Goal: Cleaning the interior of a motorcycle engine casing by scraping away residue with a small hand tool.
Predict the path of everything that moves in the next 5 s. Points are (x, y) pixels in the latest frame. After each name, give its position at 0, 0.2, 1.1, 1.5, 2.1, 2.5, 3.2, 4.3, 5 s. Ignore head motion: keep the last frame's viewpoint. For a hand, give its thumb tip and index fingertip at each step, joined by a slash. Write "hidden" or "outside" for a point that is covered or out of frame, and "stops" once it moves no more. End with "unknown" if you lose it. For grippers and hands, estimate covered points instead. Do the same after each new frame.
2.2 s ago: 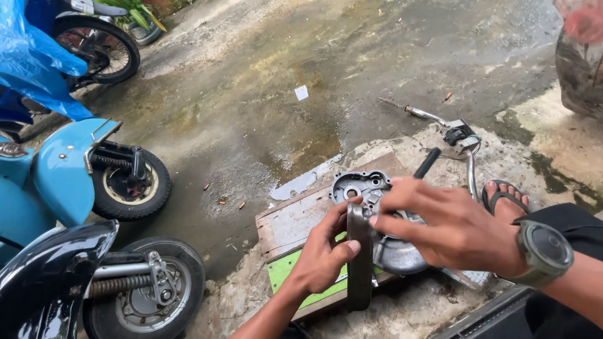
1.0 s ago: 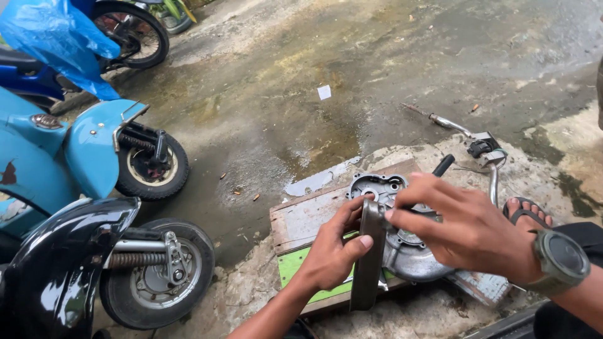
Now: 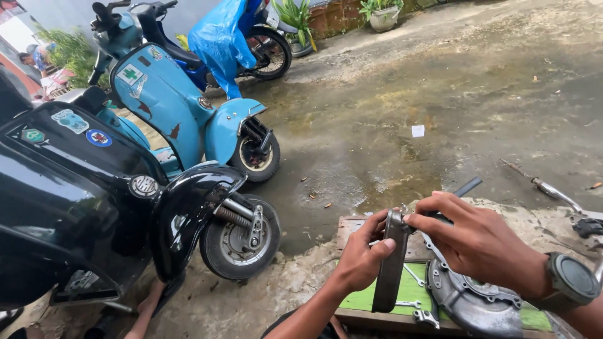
dark metal engine cover: (391, 261) (388, 261) (398, 263) (402, 261) (409, 253) (413, 257) (409, 252) (408, 256) (411, 260)
thin dark scraper blade: (447, 199) (443, 197) (453, 202) (457, 198) (466, 198) (476, 193) (467, 203) (467, 207) (472, 204)
left hand: (391, 242)/(395, 209) (388, 243)/(393, 209) (402, 250)/(403, 215) (405, 247)/(407, 214) (415, 238)/(418, 210) (415, 241)/(419, 209) (412, 235)/(408, 204) (414, 240)/(408, 207) (415, 242)/(411, 208)
right hand: (430, 229)/(410, 219) (427, 230)/(408, 220) (448, 234)/(426, 222) (448, 225)/(427, 216) (456, 225)/(434, 219) (467, 221)/(440, 211) (456, 224)/(437, 216) (455, 232)/(438, 222) (458, 235)/(438, 224)

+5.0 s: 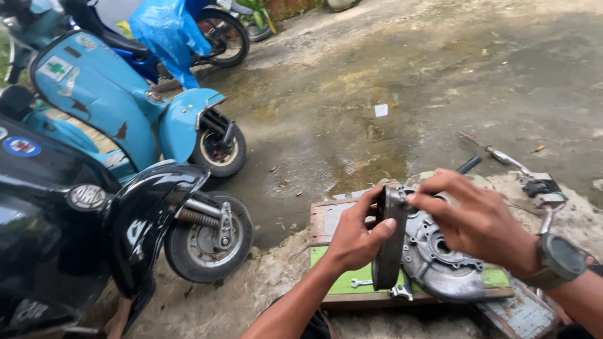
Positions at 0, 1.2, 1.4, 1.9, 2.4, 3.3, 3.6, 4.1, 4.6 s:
dark metal engine cover: (389, 238) (400, 236) (399, 234) (401, 234) (417, 232) stops
thin dark scraper blade: (445, 179) (459, 174) (455, 177) (459, 177) (484, 175) (487, 172) (486, 173) (493, 168) (507, 167)
left hand: (392, 221)/(387, 187) (402, 216)/(402, 186) (400, 215)/(401, 184) (403, 214)/(405, 184) (422, 211)/(425, 182) (425, 206)/(429, 179) (422, 206)/(429, 179) (419, 207)/(421, 180) (421, 209)/(414, 184)
right hand: (432, 210)/(413, 201) (443, 200)/(426, 192) (440, 205)/(422, 196) (451, 199)/(426, 195) (461, 202)/(447, 190) (472, 198)/(448, 193) (472, 200)/(445, 193) (476, 195)/(450, 184) (476, 187)/(454, 175)

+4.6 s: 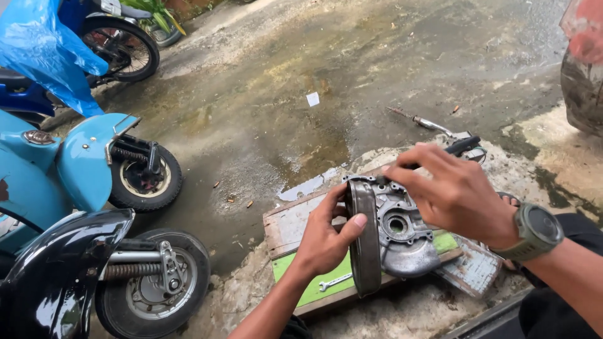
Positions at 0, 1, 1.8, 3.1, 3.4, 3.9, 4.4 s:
dark metal engine cover: (365, 237) (369, 231) (368, 221) (358, 214) (357, 213) (364, 217) (356, 211)
thin dark scraper blade: (432, 157) (421, 198) hidden hidden hidden hidden (427, 209)
left hand: (363, 218)/(352, 187) (375, 223)/(351, 197) (382, 230)/(361, 192) (378, 228)/(350, 193) (380, 228)/(351, 195) (384, 230)/(357, 201) (374, 223)/(347, 196)
right hand: (409, 182)/(385, 176) (391, 206)/(377, 189) (388, 210)/(375, 197) (388, 216)/(378, 205) (384, 219)/(379, 208) (389, 211)/(381, 204) (383, 220)/(377, 216)

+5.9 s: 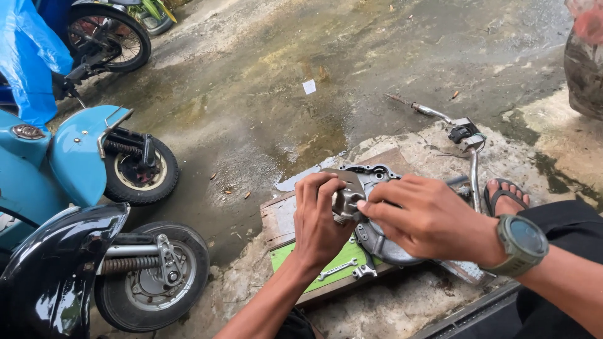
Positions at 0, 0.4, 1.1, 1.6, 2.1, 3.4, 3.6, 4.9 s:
dark metal engine cover: (344, 196) (345, 196) (345, 197) (343, 194) (346, 196) (355, 228) stops
thin dark scraper blade: (417, 190) (424, 185) (421, 192) (433, 181) (421, 191) (399, 187) (398, 188) (403, 190)
left hand: (357, 205)/(340, 185) (359, 201)/(342, 184) (353, 204)/(343, 184) (362, 203)/(337, 182) (362, 202)/(348, 186) (345, 206)/(353, 172) (352, 216)/(354, 171) (364, 249)/(367, 187)
right hand: (374, 215)/(373, 217) (379, 212)/(377, 214) (377, 218)/(373, 221) (392, 201)/(379, 191) (382, 212)/(373, 211) (381, 195)/(370, 179) (378, 198)/(369, 182) (379, 212)/(362, 210)

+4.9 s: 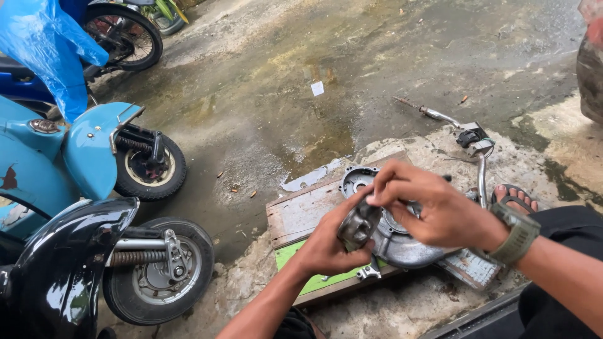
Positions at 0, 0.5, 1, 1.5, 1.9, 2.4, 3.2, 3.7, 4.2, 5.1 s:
dark metal engine cover: (359, 226) (359, 227) (358, 230) (352, 235) (355, 234) (355, 233) (352, 234) (352, 236) (354, 235) (357, 227)
thin dark scraper blade: (411, 189) (411, 186) (414, 180) (406, 189) (396, 172) (394, 168) (398, 163) (403, 158) (404, 155) (409, 159)
left hand: (370, 248)/(374, 187) (366, 250)/(381, 197) (373, 245)/(370, 229) (369, 246)/(359, 237) (375, 246)/(362, 238) (374, 244)/(361, 236) (374, 242)/(359, 236) (375, 245)/(361, 239) (371, 245)/(358, 241) (372, 245)/(369, 199)
right hand: (386, 211)/(370, 209) (382, 213)/(372, 212) (382, 210)/(372, 208) (372, 222)/(368, 213) (379, 204)/(363, 209) (391, 196)/(355, 205) (386, 199)/(364, 214) (390, 199)/(368, 211) (377, 201)/(366, 208) (388, 183)/(384, 192)

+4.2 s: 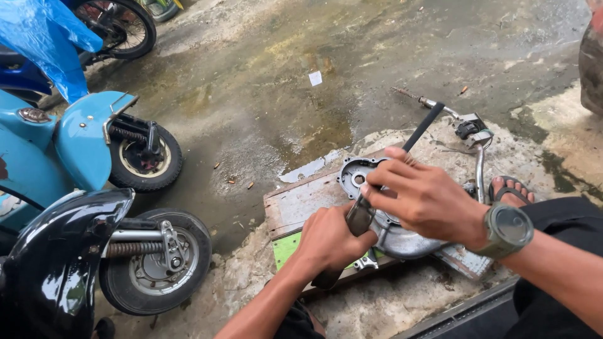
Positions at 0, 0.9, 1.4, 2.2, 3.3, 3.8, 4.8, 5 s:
dark metal engine cover: (354, 229) (357, 221) (357, 218) stops
thin dark scraper blade: (406, 148) (412, 152) (403, 164) (399, 167) (405, 151) (408, 146) (418, 145) (399, 167)
left hand: (372, 238)/(358, 234) (372, 239)/(369, 192) (371, 232)/(375, 194) (371, 233)/(375, 192) (372, 235)/(371, 192) (374, 232)/(365, 209) (372, 233)/(368, 193) (374, 235)/(368, 216)
right hand: (378, 195)/(366, 202) (389, 177)/(385, 185) (383, 192)/(377, 203) (382, 194)/(375, 202) (394, 186)/(367, 196) (387, 188)/(370, 196) (389, 170)/(386, 175) (380, 189)/(374, 198)

